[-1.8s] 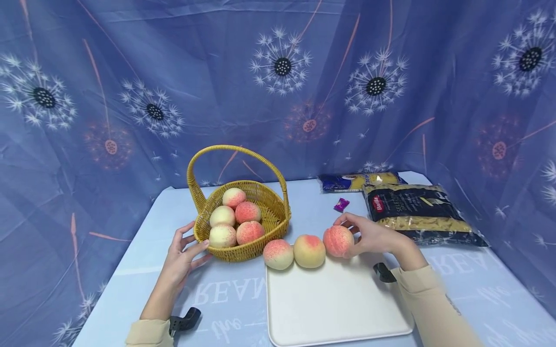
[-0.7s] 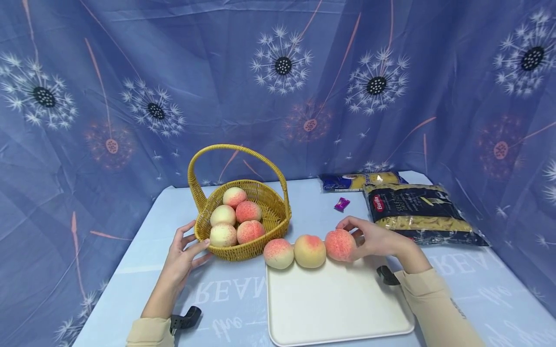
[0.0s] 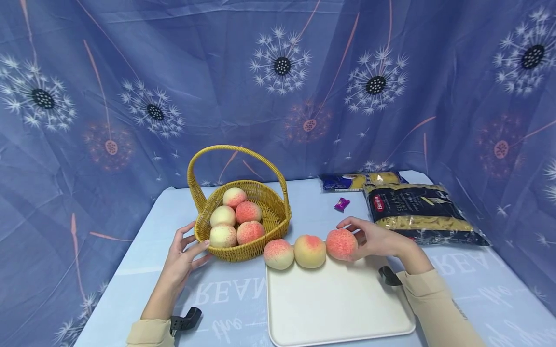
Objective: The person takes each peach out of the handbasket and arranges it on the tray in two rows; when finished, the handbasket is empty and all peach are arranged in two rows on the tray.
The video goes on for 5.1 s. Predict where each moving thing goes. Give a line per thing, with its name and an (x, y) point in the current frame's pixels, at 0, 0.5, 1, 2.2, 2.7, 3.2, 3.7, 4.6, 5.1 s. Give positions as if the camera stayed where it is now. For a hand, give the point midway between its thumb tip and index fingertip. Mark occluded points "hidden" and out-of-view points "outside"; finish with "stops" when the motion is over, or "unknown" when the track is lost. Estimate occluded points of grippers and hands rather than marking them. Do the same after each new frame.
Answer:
right hand: (344, 246) (344, 246) (346, 235) (266, 212) (240, 205) (235, 197) (237, 199) (239, 209) (239, 208)

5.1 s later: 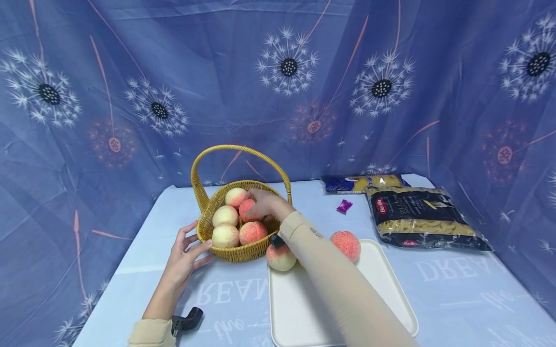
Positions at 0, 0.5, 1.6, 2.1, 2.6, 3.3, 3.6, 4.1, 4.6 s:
red peach: (249, 211) (247, 202) (237, 203) (253, 204) (279, 202) (338, 198) (354, 204) (369, 215) (375, 229)
right hand: (243, 208) (239, 198) (230, 199) (248, 198) (277, 198) (340, 194) (356, 199) (373, 210) (379, 223)

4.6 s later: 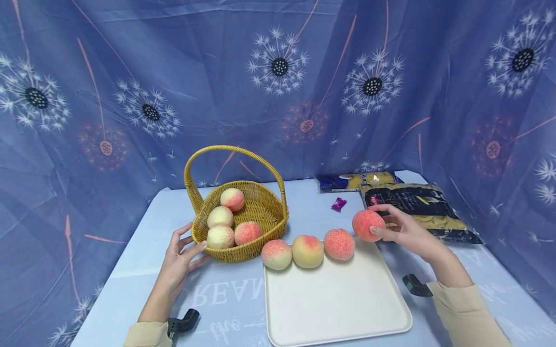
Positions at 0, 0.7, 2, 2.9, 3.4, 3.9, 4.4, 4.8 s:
red peach: (368, 226) (366, 232) (368, 237) (367, 244) stops
right hand: (373, 220) (371, 227) (371, 232) (373, 239) (375, 242) (374, 241) (375, 233) (361, 215)

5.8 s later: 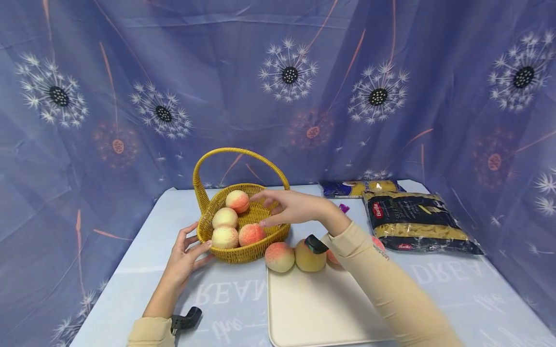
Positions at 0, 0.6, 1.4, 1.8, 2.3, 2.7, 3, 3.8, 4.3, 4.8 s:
yellow and red peach: (252, 235) (252, 235) (252, 234) (252, 230) (249, 220) (249, 217) (249, 215) (260, 216) (276, 233) (289, 252)
right hand: (254, 213) (237, 219) (243, 236) (244, 229) (240, 218) (240, 215) (241, 214) (253, 219) (270, 236) (282, 259)

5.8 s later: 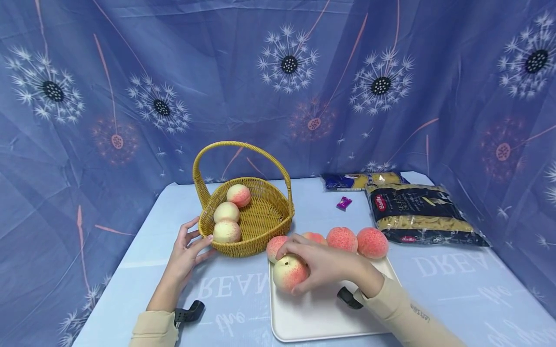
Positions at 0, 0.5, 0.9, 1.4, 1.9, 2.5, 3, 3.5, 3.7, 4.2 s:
yellow and red peach: (291, 274) (289, 284) (288, 288) (281, 288) (281, 287) (281, 285) stops
right hand: (286, 283) (285, 291) (283, 295) (281, 292) (281, 289) (281, 286) (280, 283) (275, 268) (268, 254) (245, 215)

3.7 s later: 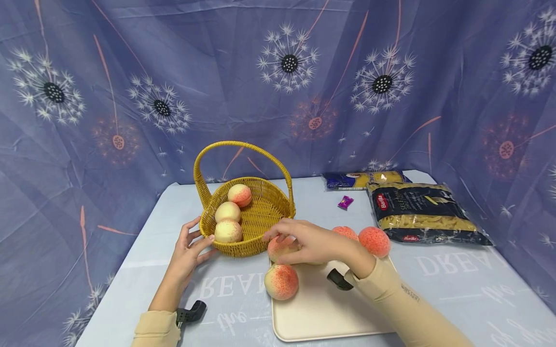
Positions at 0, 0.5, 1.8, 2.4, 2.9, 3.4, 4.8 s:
right hand: (269, 254) (246, 215) (234, 188) stops

